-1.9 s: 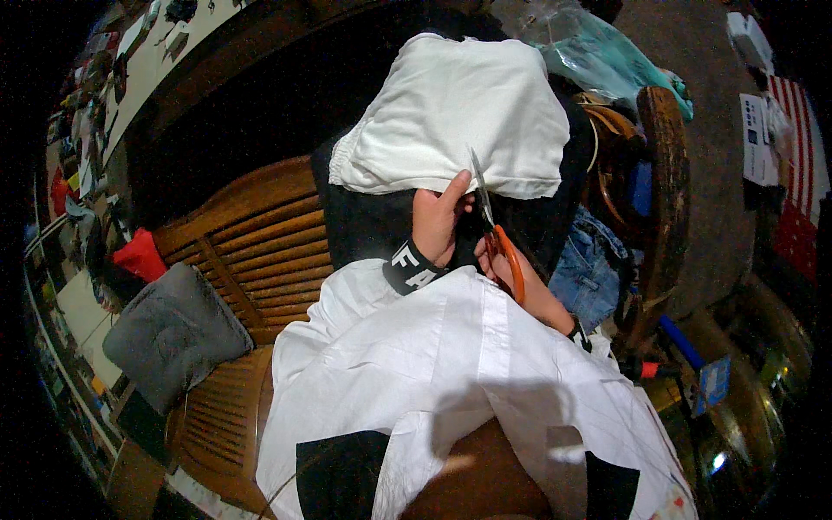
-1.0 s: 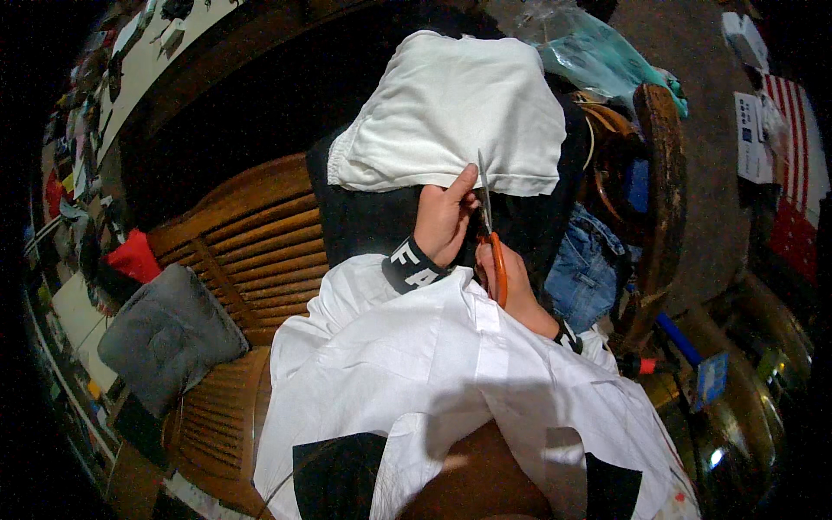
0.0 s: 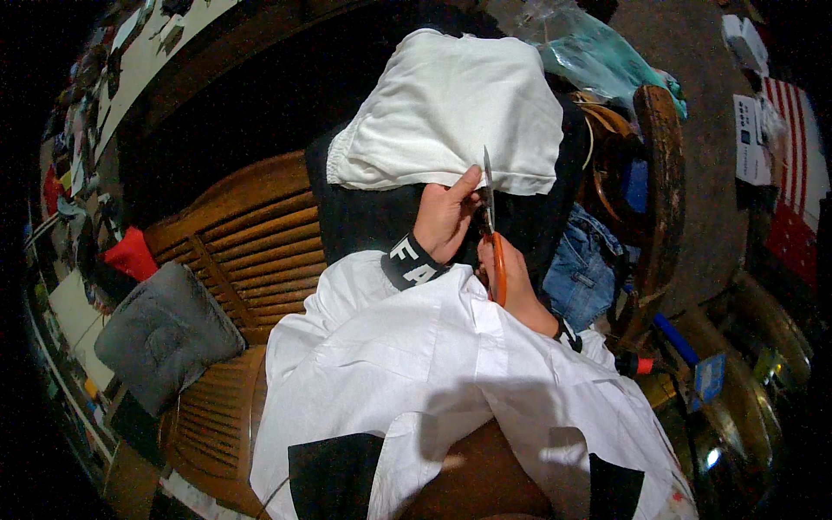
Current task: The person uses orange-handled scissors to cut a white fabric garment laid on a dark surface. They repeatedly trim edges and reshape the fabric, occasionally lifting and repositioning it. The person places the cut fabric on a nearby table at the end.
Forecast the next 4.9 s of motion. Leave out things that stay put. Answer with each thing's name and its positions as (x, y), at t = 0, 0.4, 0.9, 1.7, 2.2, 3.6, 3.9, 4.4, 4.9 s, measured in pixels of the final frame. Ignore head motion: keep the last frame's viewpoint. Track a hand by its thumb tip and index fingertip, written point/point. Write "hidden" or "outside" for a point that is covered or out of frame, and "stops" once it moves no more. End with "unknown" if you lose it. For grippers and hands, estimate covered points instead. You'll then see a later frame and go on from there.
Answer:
orange-handled scissors: (494, 226) (492, 218) (492, 224) (492, 219) (485, 214) (487, 211) (495, 210) (501, 211) (501, 214)
left hand: (474, 167)/(475, 181) (477, 168)/(477, 190) (472, 166)/(476, 184) (475, 169)/(473, 191) (475, 167)/(475, 167) (479, 171)/(483, 180) (478, 170)/(484, 181) (470, 161)/(497, 175) (474, 166)/(495, 173)
right hand: (479, 250)/(486, 257) (479, 237)/(482, 248) (477, 243)/(481, 252) (474, 235)/(480, 245) (461, 248)/(475, 231) (467, 227)/(487, 233) (474, 229)/(473, 232) (511, 237)/(477, 242) (504, 235)/(476, 244)

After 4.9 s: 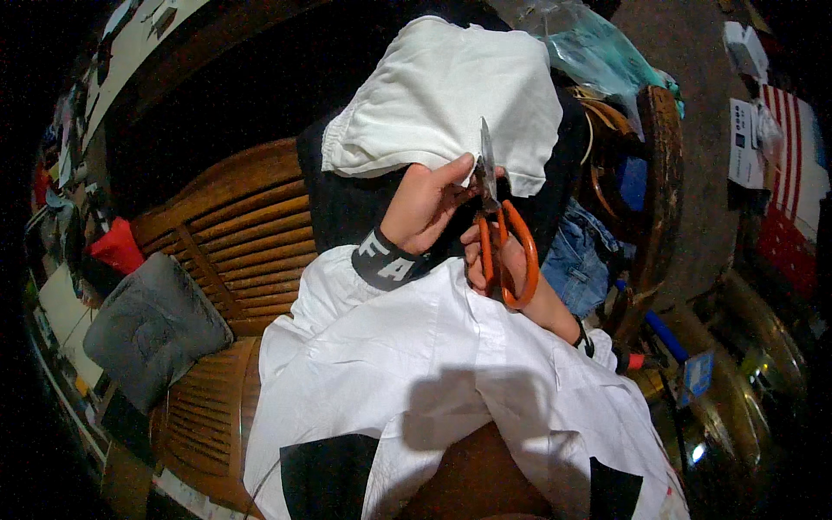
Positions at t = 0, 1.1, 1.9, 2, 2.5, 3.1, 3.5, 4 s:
orange-handled scissors: (493, 208) (497, 187) (500, 173) (500, 173) (498, 173) (500, 166) (503, 165) (505, 155)
left hand: (465, 156)/(487, 164) (471, 163)/(496, 173) (474, 175)/(487, 164) (474, 175)/(487, 164) (471, 189)/(484, 173) (470, 210)/(484, 194) (472, 209)/(490, 194) (472, 213)/(495, 191)
right hand: (496, 230)/(465, 239) (491, 206)/(471, 210) (503, 184)/(479, 200) (501, 185)/(479, 202) (511, 171)/(481, 189) (519, 181)/(496, 172) (512, 165)/(486, 188) (511, 157)/(495, 178)

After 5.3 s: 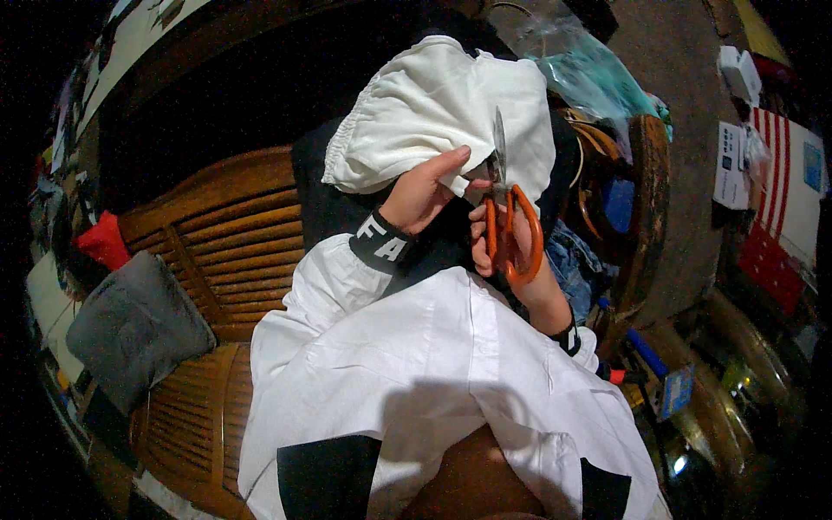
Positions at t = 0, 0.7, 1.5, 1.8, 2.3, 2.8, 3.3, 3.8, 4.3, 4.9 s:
orange-handled scissors: (502, 192) (498, 185) (497, 178) (503, 179) (499, 172) (500, 176) (468, 180) (476, 175) (500, 174) (494, 173)
white fabric garment: (445, 117) (441, 125) (441, 129) (443, 129) (440, 130) (445, 128) (455, 130) (484, 127) (457, 132) (457, 132)
left hand: (461, 150)/(478, 154) (474, 190)/(483, 203) (475, 205)/(486, 203) (473, 208)/(485, 198) (473, 204)/(480, 190) (465, 238)/(468, 224) (494, 64)/(479, 25) (553, 72)/(552, 54) outside/(667, 517) (586, 510)/(613, 499)
right hand: (518, 205)/(475, 208) (501, 191)/(483, 208) (500, 184)/(483, 202) (507, 181)/(484, 202) (500, 176)/(487, 202) (495, 186)/(484, 200) (468, 192)/(463, 213) (477, 186)/(460, 199) (481, 179)/(461, 195) (495, 181)/(473, 191)

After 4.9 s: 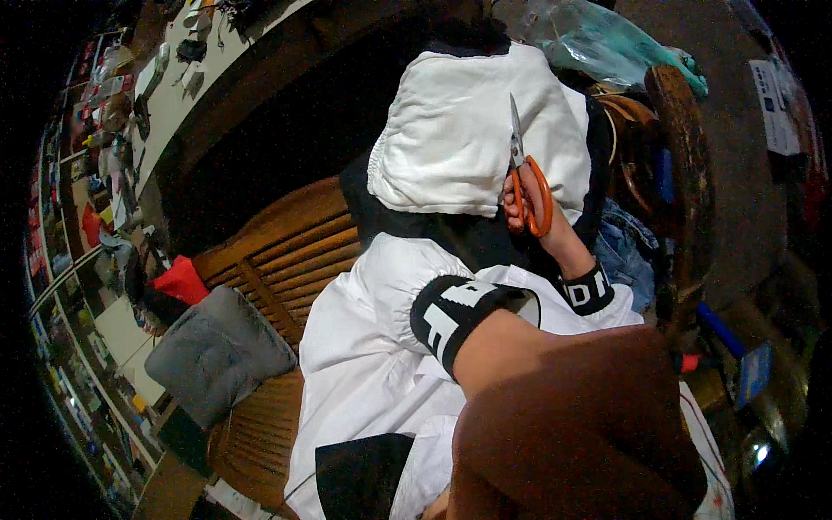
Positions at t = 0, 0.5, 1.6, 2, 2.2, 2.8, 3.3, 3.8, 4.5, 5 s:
orange-handled scissors: (521, 162) (524, 162) (527, 165) (527, 166) (527, 162) (529, 155) (526, 157) (526, 146) (526, 129) (542, 129)
white fabric garment: (477, 133) (477, 133) (474, 121) (476, 118) (476, 117) (473, 120) stops
left hand: (587, 491)/(628, 486) (585, 431)/(624, 425) (495, 147)/(495, 133) (511, 144)/(507, 132) (508, 151)/(507, 142) (513, 156)/(510, 148) (511, 145)/(508, 136) (510, 149)/(508, 138) (513, 152)/(510, 141) (507, 112)/(500, 106)
right hand: (523, 169)/(507, 183) (525, 169)/(508, 185) (547, 176)/(511, 191) (537, 179)/(514, 195) (538, 172)/(516, 190) (533, 163)/(522, 182) (539, 166)/(513, 188) (531, 155)/(517, 176) (528, 134)/(522, 162) (547, 134)/(535, 156)

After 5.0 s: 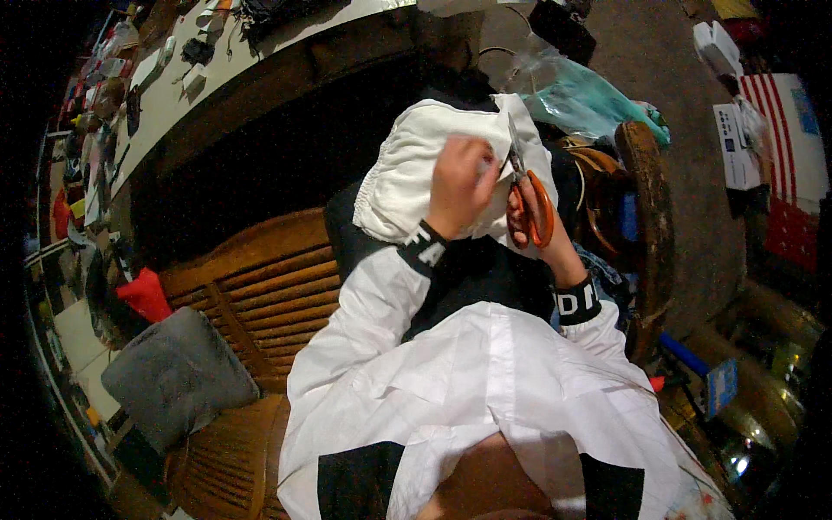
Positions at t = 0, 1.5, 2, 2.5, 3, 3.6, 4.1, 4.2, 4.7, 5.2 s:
orange-handled scissors: (523, 175) (512, 168) (511, 166) (511, 166) (509, 162) (511, 158) (511, 148) (510, 149) (509, 139) (508, 158)
left hand: (493, 159)/(489, 153) (495, 158)/(486, 143) (490, 156)/(490, 138) (497, 153)/(490, 142) (494, 155)/(491, 148) (492, 171)/(492, 165) (487, 179)/(489, 170) (487, 179)/(490, 171) (489, 187)/(491, 178) (469, 116)/(455, 94)
right hand: (527, 180)/(514, 200) (518, 169)/(506, 197) (519, 165)/(507, 195) (520, 164)/(505, 192) (520, 162)/(499, 187) (514, 159)/(505, 182) (513, 150)/(505, 176) (512, 149)/(505, 175) (512, 144)/(507, 171) (503, 170)/(500, 180)

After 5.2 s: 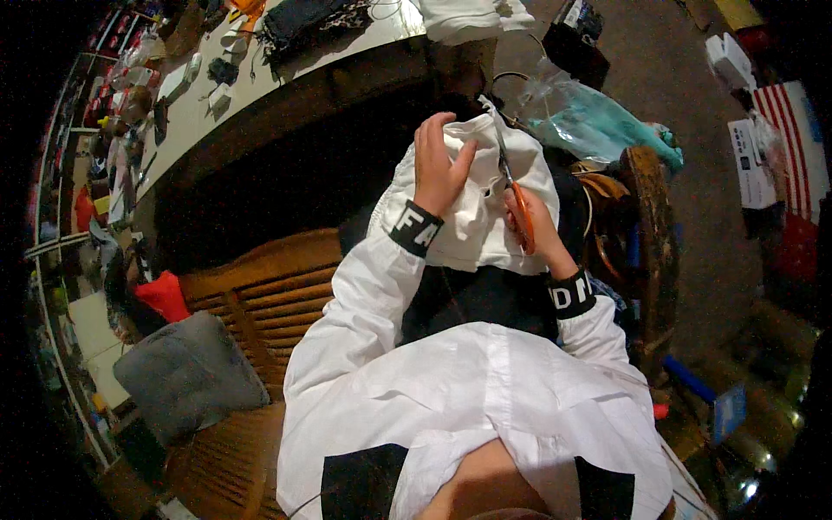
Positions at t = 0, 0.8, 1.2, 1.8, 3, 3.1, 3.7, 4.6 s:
orange-handled scissors: (510, 183) (502, 180) (499, 189) (499, 189) (510, 182) (510, 183) (506, 185) (579, 233)
left hand: (469, 143)/(455, 121) (482, 127)/(481, 108) (478, 116)/(501, 115) (484, 145)/(516, 163) (496, 162)/(514, 177) (496, 162)/(514, 177) (485, 152)/(515, 164) (500, 163)/(490, 170)
right hand: (505, 195)/(502, 205) (503, 185)/(489, 194) (508, 199)/(489, 206) (494, 189)/(488, 212) (507, 173)/(499, 195) (505, 174)/(498, 197) (503, 186)/(489, 209) (544, 239)/(565, 242)

